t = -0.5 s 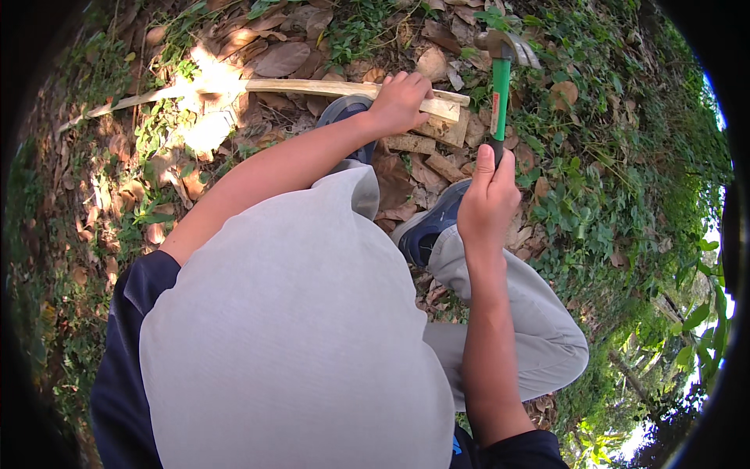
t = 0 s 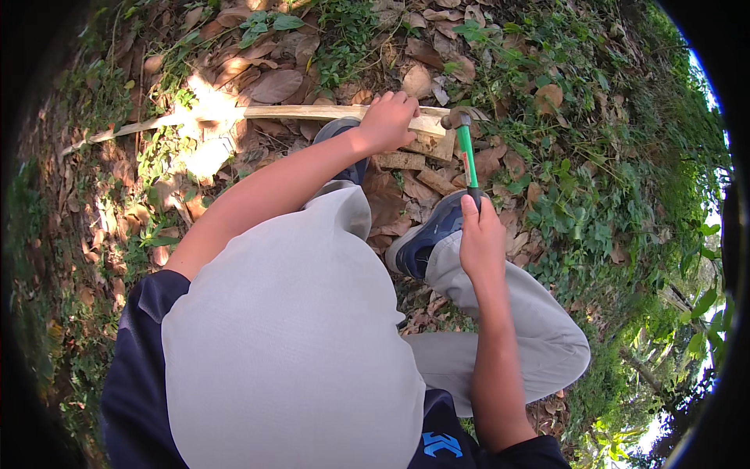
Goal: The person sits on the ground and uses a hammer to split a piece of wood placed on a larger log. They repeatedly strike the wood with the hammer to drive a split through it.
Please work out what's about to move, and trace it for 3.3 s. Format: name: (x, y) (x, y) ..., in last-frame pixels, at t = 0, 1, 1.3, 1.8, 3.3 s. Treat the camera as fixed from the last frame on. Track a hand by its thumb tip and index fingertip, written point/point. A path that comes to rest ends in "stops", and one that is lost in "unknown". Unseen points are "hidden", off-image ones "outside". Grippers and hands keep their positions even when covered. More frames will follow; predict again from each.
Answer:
left hand: (412, 135)/(415, 114) (306, 128)/(313, 112) (306, 133)/(311, 115) (404, 138)/(408, 117) (410, 142)/(409, 122)

